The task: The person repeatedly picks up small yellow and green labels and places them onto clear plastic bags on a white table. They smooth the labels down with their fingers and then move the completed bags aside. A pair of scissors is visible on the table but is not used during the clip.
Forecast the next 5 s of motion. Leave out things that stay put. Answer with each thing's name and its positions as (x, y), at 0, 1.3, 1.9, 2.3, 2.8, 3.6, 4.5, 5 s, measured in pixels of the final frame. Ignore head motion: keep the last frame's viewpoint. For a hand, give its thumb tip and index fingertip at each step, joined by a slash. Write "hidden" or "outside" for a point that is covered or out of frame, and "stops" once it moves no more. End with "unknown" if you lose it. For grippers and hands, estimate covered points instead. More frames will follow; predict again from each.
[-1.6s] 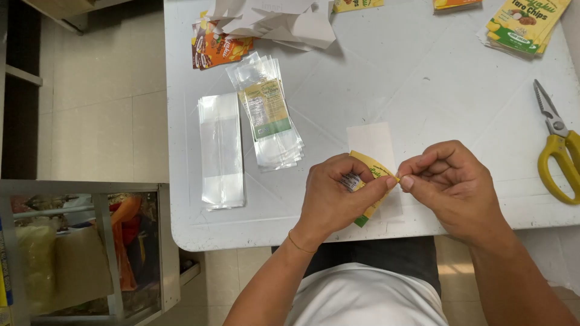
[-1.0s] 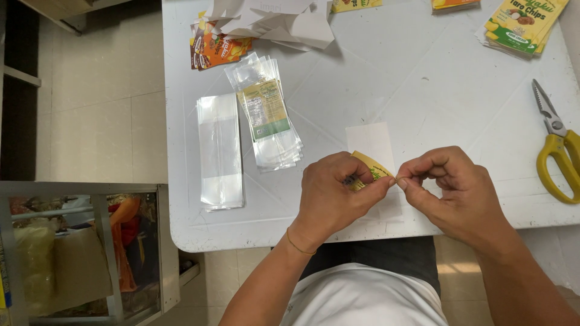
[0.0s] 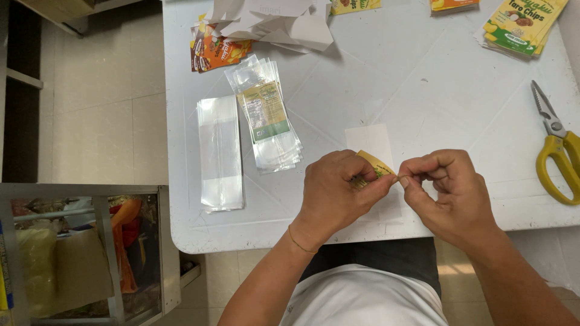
yellow and green label: (372, 170) (395, 157) (385, 157) (390, 196) (382, 193) (370, 154) stops
left hand: (391, 177)/(365, 186) (390, 181)/(390, 185) (386, 183)/(388, 187) (373, 182)/(375, 185) (391, 179)/(382, 164) (362, 157)/(347, 129) (364, 163)/(357, 142) (364, 163)/(357, 141)
right hand: (403, 183)/(418, 168) (406, 183)/(406, 183) (404, 183)/(420, 162) (402, 174)/(389, 175) (387, 195)/(383, 188) (383, 160)/(400, 161) (384, 161)/(400, 166) (384, 161)/(400, 167)

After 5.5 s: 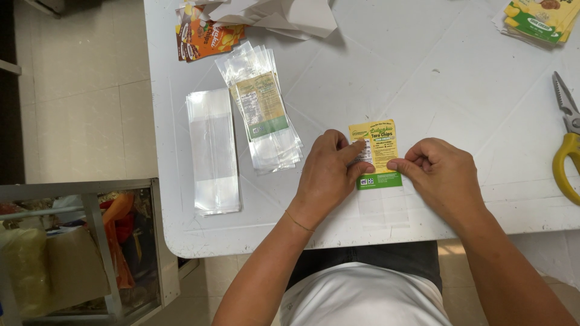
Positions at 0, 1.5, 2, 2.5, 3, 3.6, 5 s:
yellow and green label: (375, 155) (379, 156) (382, 146) (372, 155) (383, 178) (268, 96) (268, 96)
clear plastic bag with white patch: (375, 161) (375, 161) (375, 161) (375, 161) (376, 186) (271, 107) (271, 107)
white backing paper: hidden hidden (368, 158) (312, 246) (252, 263) (195, 194) hidden
clear plastic bag with white patch: (213, 150) (213, 150) (213, 150) (213, 150) (213, 150) (213, 150) (245, 173)
left hand: (371, 165)/(363, 142) (351, 155)/(353, 130) (368, 168)/(345, 115) (300, 251)/(283, 216) (246, 271)/(227, 239) (191, 204)/(180, 206) (226, 170)/(228, 158)
right hand: (391, 163)/(409, 169) (393, 132)/(387, 130) (386, 137)/(383, 130) (357, 196)/(362, 171) (417, 229)/(408, 203) (294, 169)/(297, 133) (463, 163)/(464, 148)

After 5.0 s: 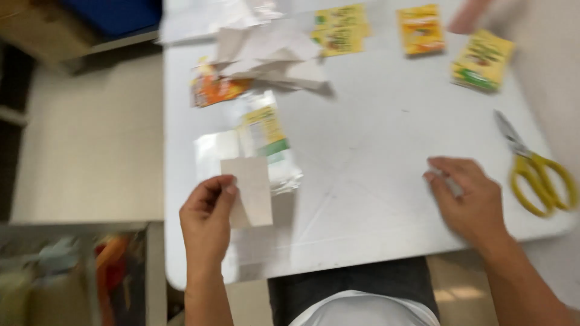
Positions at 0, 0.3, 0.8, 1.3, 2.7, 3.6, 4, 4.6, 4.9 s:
clear plastic bag with white patch: (247, 193) (354, 189) (362, 191) (356, 171) stops
stack of yellow and green labels: (483, 61) (483, 61) (484, 46) (477, 51) (495, 50) (487, 54) (480, 66) (481, 59) (455, 65)
left hand: (232, 189)/(233, 179) (347, 197)/(341, 175) (355, 199)/(351, 185) (350, 196)/(346, 184) (343, 191)/(338, 176) (482, 88)/(454, 69) (478, 83)/(465, 71) (477, 75)/(441, 38) (437, 67)/(439, 19)
right hand: (433, 177)/(431, 164) (551, 146)/(551, 138) (458, 51)/(508, 50) (451, 59)/(505, 57) (476, 55)/(513, 49) (475, 49)/(490, 45) (459, 66)/(485, 48) (477, 54)/(486, 42) (464, 80)/(483, 48)

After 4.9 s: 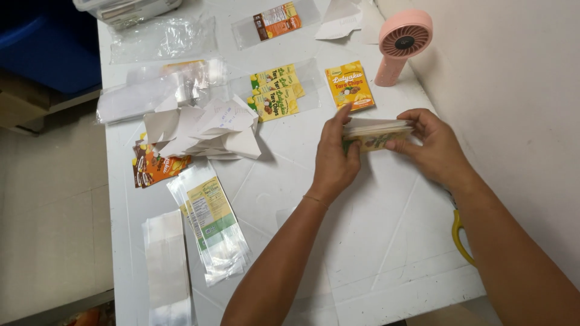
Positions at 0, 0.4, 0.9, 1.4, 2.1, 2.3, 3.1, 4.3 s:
clear plastic bag with white patch: (298, 248) (298, 248) (298, 248) (298, 248) (298, 248) (301, 271) (297, 284) outside
stack of yellow and green labels: (376, 136) (376, 144) (402, 169) (389, 184) (382, 154) (388, 155) (384, 168) (384, 168)
yellow and green label: hidden hidden hidden hidden hidden hidden (426, 111) (280, 294)
left hand: (358, 142)/(349, 102) (351, 148)/(364, 124) (372, 158)/(389, 162) (375, 162)/(389, 163) (291, 282)/(286, 246) (283, 309)/(277, 280) outside (280, 296)/(272, 294)
right hand: (387, 148)/(400, 117) (392, 147)/(383, 125) (399, 185)/(401, 168) (383, 193)/(398, 168) (375, 148)/(410, 136) (404, 141)/(430, 126) (440, 117)/(441, 122) (325, 295)/(317, 262)

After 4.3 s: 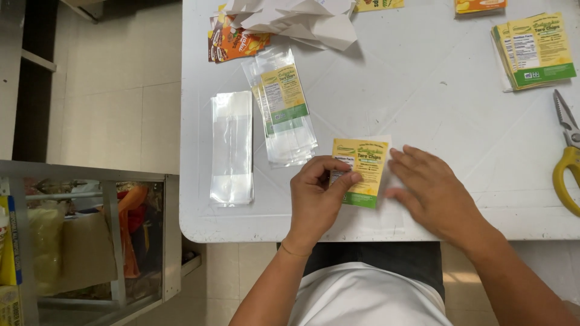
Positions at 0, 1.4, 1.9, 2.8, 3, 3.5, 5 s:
yellow and green label: (359, 172) (371, 174) (372, 171) (378, 168) (378, 169) (379, 167) (380, 185)
left hand: (358, 174)/(350, 170) (394, 179)/(374, 184) (395, 173)/(375, 182) (401, 173)/(381, 180) (401, 173)/(379, 182) (402, 172)/(382, 173) (377, 174)/(381, 174)
right hand: (392, 194)/(391, 162) (407, 185)/(422, 177) (407, 181)/(419, 174) (416, 179)/(434, 168) (415, 180)/(438, 171) (415, 178)/(440, 167) (397, 196)/(380, 176)

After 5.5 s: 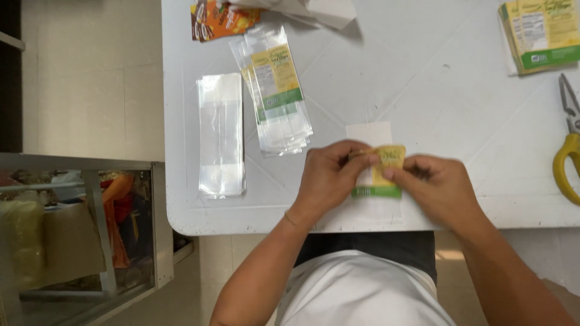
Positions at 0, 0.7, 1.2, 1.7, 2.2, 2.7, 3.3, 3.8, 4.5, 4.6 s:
yellow and green label: (379, 171) (370, 154) (370, 154) (369, 154) (369, 155) (369, 154) (370, 155) (382, 141) (367, 155) (368, 157)
white backing paper: hidden hidden hidden hidden hidden hidden hidden (368, 148) (299, 229) (297, 199)
left hand: (374, 163)/(372, 149) (356, 153)/(360, 134) (365, 160)/(363, 140) (364, 159)/(362, 138) (363, 159)/(361, 139) (364, 159)/(361, 139) (364, 159)/(362, 138) (371, 153)/(343, 108) (286, 231)/(283, 226) (284, 209)/(285, 202)
right hand: (385, 174)/(392, 180) (383, 161)/(401, 164) (383, 163)/(400, 165) (382, 162)/(400, 166) (381, 162)/(400, 165) (382, 162)/(399, 163) (390, 112)/(401, 118) (386, 135)/(378, 131) (348, 195)/(354, 161) (350, 199)/(350, 167)

